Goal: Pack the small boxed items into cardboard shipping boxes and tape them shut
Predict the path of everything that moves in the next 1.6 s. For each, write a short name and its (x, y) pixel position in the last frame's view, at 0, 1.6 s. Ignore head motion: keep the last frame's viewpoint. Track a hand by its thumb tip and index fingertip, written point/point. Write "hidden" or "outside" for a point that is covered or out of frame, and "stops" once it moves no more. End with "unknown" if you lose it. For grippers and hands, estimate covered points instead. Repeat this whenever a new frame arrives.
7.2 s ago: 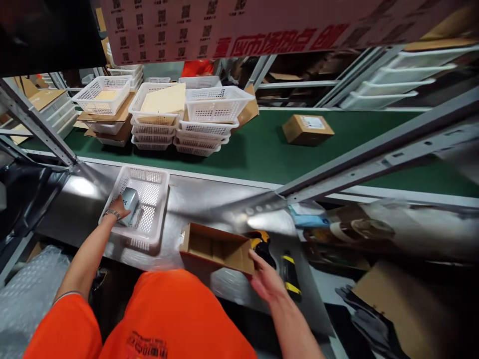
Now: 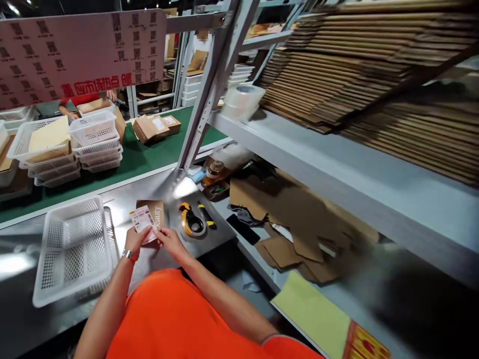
white shipping label: (143, 221) (155, 224)
right hand: (150, 230)/(154, 238) (161, 234)/(162, 239)

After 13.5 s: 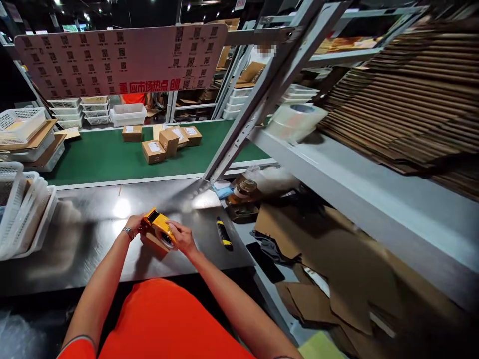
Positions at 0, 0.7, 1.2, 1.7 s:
yellow tape dispenser: (162, 226) (173, 234) stops
right hand: (168, 224)/(164, 225) (173, 245)/(170, 233) (174, 246)/(171, 237) (174, 247)/(171, 237)

